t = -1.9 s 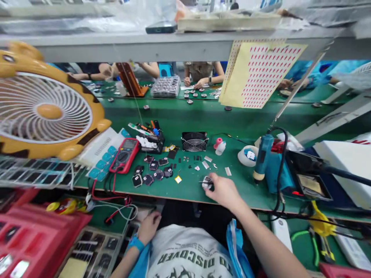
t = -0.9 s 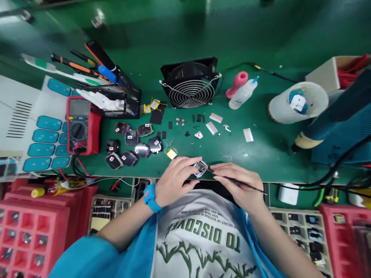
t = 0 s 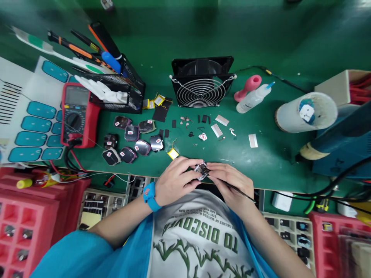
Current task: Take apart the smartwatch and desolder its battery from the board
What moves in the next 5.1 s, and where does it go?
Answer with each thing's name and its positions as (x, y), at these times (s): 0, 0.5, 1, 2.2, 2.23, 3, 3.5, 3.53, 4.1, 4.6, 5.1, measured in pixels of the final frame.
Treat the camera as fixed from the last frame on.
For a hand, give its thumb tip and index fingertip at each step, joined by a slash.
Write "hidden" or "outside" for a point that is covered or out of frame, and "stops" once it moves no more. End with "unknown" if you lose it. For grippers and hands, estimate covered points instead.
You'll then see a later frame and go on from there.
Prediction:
black tweezers: (233, 187) (231, 179) (234, 190) (232, 193) (232, 193) (237, 189) (240, 186) (240, 184) (232, 203) (231, 200) (230, 192)
left hand: (199, 178)/(201, 179) (198, 177)/(202, 178) (202, 175)/(207, 171) (201, 176)/(207, 172) (202, 176)/(207, 172) (201, 176)/(207, 172) (201, 176)/(204, 173) (201, 177)/(203, 174) (203, 168)/(205, 169) (208, 167)/(211, 167) (199, 163)/(207, 164)
right hand: (211, 178)/(205, 177) (213, 174)/(208, 176) (213, 180)/(207, 176) (212, 179)/(206, 176) (212, 179)/(206, 176) (210, 186)/(208, 178) (218, 179)/(214, 176) (219, 178)/(215, 176) (210, 189)/(204, 186) (211, 187)/(204, 184) (215, 184)/(210, 185)

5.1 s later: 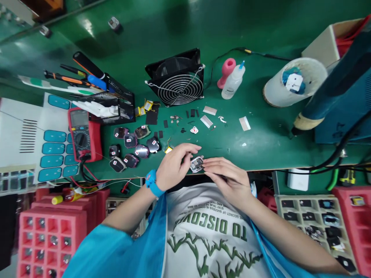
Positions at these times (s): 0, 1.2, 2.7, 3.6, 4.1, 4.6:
black tweezers: (223, 177) (230, 174) (226, 187) (227, 178) (227, 181) (228, 177)
left hand: (192, 156)/(199, 155) (205, 177)/(191, 179) (206, 176)/(189, 182) stops

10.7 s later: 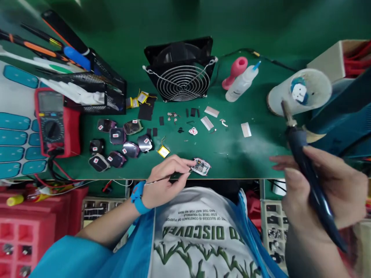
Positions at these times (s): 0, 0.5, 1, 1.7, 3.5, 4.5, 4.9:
black tweezers: (165, 178) (172, 176) (174, 175) (174, 177) (174, 182) stops
dark-handled soldering iron: (310, 178) (299, 194) (302, 205) (267, 196) hidden (262, 197) (260, 194)
right hand: (281, 169)/(304, 148) (271, 186)/(284, 169) (275, 206)/(284, 194) (239, 192)/(242, 181) unknown

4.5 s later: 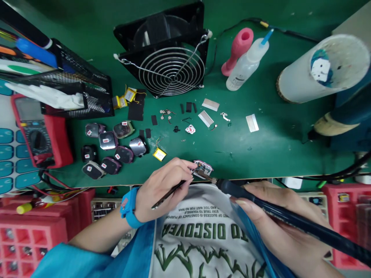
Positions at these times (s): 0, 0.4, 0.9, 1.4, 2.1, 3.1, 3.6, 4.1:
dark-handled soldering iron: (275, 211) (274, 211) (274, 209) (285, 212) (282, 209) (281, 213) (289, 213) (292, 214)
right hand: (241, 200)/(244, 193) (240, 194)/(237, 191) (236, 196)/(238, 189) (255, 204)/(255, 194) (259, 206)/(263, 192) (249, 198)/(242, 195) (256, 197)/(253, 194) (258, 196)/(257, 200)

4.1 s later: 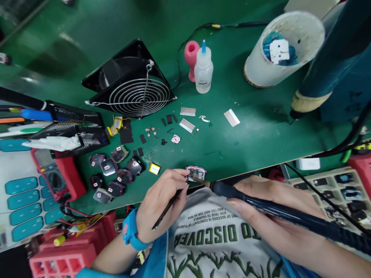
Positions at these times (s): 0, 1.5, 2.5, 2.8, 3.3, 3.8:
dark-handled soldering iron: (270, 208) (277, 200) (287, 212) (276, 207) (272, 204) (271, 204)
right hand: (234, 196)/(239, 198) (247, 197)/(247, 189) (240, 202)/(241, 198) (231, 197)/(235, 199) (228, 196)/(233, 197) (226, 193)/(230, 197)

